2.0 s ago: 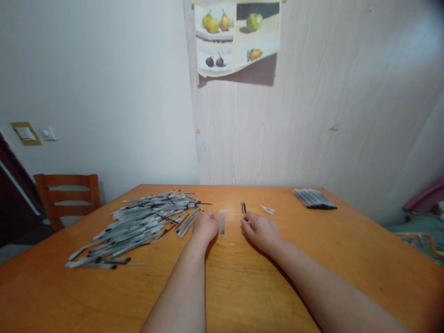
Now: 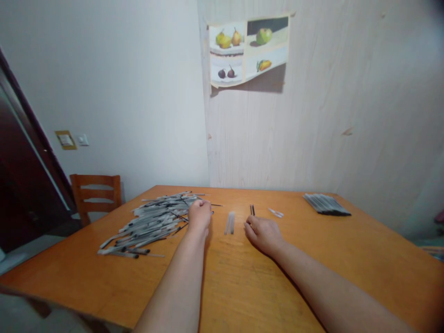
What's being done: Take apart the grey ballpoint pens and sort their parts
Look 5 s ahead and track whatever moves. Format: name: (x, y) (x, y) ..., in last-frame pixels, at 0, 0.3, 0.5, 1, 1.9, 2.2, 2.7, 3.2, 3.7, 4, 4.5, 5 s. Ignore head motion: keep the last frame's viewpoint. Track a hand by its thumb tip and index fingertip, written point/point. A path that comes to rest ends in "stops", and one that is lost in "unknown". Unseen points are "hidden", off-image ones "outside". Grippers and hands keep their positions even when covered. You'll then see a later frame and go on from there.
grey ballpoint pen (barrel): (199, 220) (199, 220) (199, 220) (199, 220) (204, 217) (213, 210) (238, 203) (250, 206) (245, 205) (230, 200) stops
small black pen tip: hidden hidden hidden hidden hidden (222, 198) (239, 184) (260, 193) (259, 204) (247, 209) (247, 213) (246, 215)
left hand: (208, 203)/(211, 204) (194, 207)/(195, 209) (193, 217)/(193, 221) (199, 229)/(200, 229) (199, 227)/(198, 228) (210, 219)/(209, 225) (238, 209)/(237, 213) (244, 215)/(242, 217) (239, 204)/(236, 206) (240, 203)/(240, 203) (237, 201)/(237, 205) (235, 201)/(236, 206)
right hand: (247, 224)/(250, 227) (246, 224)/(249, 228) (246, 225)/(249, 229) (247, 225)/(250, 229) (246, 224)/(250, 229) (246, 224)/(249, 228) (248, 220)/(250, 224) (269, 195)/(264, 201) (261, 203)/(259, 205) (248, 210)/(247, 210) (249, 211)/(243, 219) (247, 211)/(243, 219)

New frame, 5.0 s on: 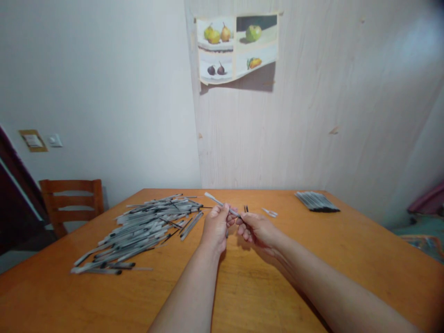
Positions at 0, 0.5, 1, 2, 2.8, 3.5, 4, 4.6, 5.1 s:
small black pen tip: (240, 217) (238, 219) hidden hidden hidden (240, 216) (246, 215) (269, 224) (268, 225)
translucent pen cap: (208, 195) (208, 194) (209, 194) (209, 193) (206, 196) (204, 199) (201, 203) stops
right hand: (241, 214)/(237, 223) (236, 216)/(239, 224) (237, 216)/(239, 224) (236, 214)/(241, 222) (235, 217)/(241, 221) (237, 219)/(242, 219) (245, 218)/(248, 219) (270, 228)/(273, 229) (271, 229)/(273, 230)

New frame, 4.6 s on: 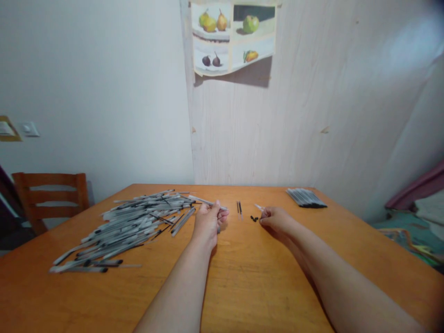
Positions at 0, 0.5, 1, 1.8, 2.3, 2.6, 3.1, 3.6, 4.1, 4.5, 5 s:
grey ballpoint pen (barrel): (209, 203) (209, 203) (210, 203) (217, 207) (211, 205) (200, 203) (196, 204) (198, 204) (200, 205) stops
thin black ink refill: hidden hidden hidden (233, 221) (230, 218) (227, 216) (245, 206) (240, 208) stops
translucent pen cap: (193, 197) (194, 197) (196, 196) (205, 197) (198, 196) (187, 198) hidden hidden hidden hidden hidden
left hand: (220, 200)/(217, 205) (220, 201)/(218, 206) (222, 203)/(219, 207) (227, 207)/(226, 212) (220, 205)/(220, 209) (212, 202)/(210, 206) (204, 199)/(204, 205) (205, 199)/(205, 204) (207, 199)/(207, 205) (208, 200)/(208, 205) (211, 201)/(211, 206)
right hand: (261, 224)/(264, 225) (262, 225)/(264, 225) (263, 220)/(265, 221) (231, 222)/(235, 228) (236, 224)/(237, 226) (246, 228)/(248, 230) (256, 215)/(260, 220) (246, 216)/(249, 221) stops

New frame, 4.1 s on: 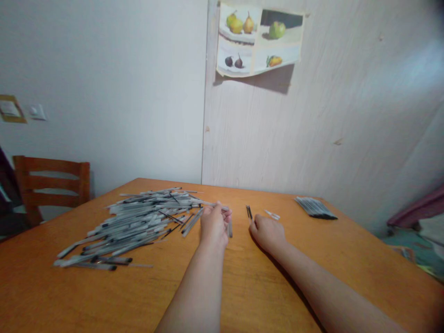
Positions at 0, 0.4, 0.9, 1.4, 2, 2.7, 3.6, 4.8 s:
grey ballpoint pen (barrel): (214, 205) (214, 206) (216, 206) (234, 204) (239, 215) (235, 215) (238, 219) (231, 225)
translucent pen cap: hidden hidden hidden (223, 194) (226, 197) (224, 203) (205, 203) hidden
left hand: (222, 200)/(221, 206) (223, 201)/(222, 206) (225, 202)/(225, 208) (248, 210)/(245, 217) (225, 194)/(231, 194) (222, 196)/(226, 199) (204, 199)/(208, 202) (222, 204)/(221, 211)
right hand: (252, 221)/(257, 227) (252, 220)/(257, 226) (255, 220)/(258, 226) (248, 210)/(242, 224) (244, 216)/(239, 229) (237, 217)/(241, 232) (245, 226)/(246, 236) (239, 226)/(236, 232)

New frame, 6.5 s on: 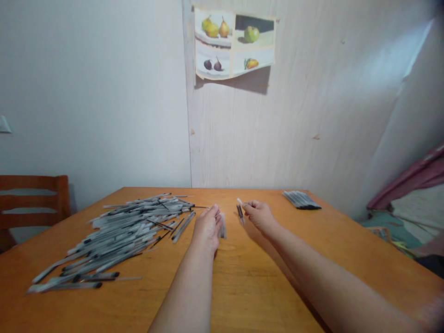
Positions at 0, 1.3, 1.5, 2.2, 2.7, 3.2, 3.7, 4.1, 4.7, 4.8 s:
translucent pen cap: (239, 202) (268, 213) stops
grey ballpoint pen: (182, 227) (182, 227) (182, 227) (182, 227) (182, 227) (182, 226) (183, 225) (184, 224) (191, 216) (209, 204)
left hand: (217, 205)/(218, 209) (213, 208)/(214, 209) (212, 208)/(214, 210) (213, 207)/(214, 211) (213, 208)/(214, 213) (202, 209)/(203, 211) (178, 238)/(177, 234) (178, 241)/(177, 239) (188, 230)/(187, 237) (207, 217)/(204, 228)
right hand: (244, 205)/(245, 213) (276, 218)/(276, 222) (275, 218)/(275, 221) (265, 214)/(267, 221) (250, 223)/(254, 232) stops

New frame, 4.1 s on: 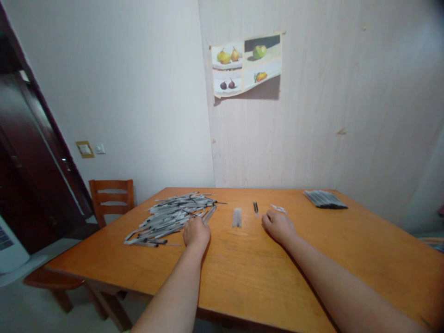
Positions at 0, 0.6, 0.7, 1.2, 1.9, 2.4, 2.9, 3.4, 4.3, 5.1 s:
grey ballpoint pen: (208, 214) (213, 207) (226, 198) (261, 193) (250, 205) (244, 203) (241, 203) (240, 204) (228, 204) (231, 205)
translucent pen cap: hidden hidden hidden hidden (255, 221) (251, 218) hidden hidden (269, 205) (286, 212)
left hand: (204, 226)/(204, 225) (211, 218)/(210, 223) (225, 208)/(223, 216) (261, 204)/(259, 211) (248, 199)/(253, 202) (242, 198)/(246, 201) (239, 199)/(243, 202) (239, 200)/(242, 203) (226, 200)/(229, 201) (230, 200)/(233, 203)
right hand: (265, 215)/(268, 223) (264, 215)/(267, 223) (264, 215)/(268, 223) (262, 204)/(258, 213) (254, 214)/(252, 220) (248, 214)/(247, 224) (247, 211)/(247, 226) (244, 212)/(248, 225) (267, 208)/(268, 212) (287, 214)/(288, 218)

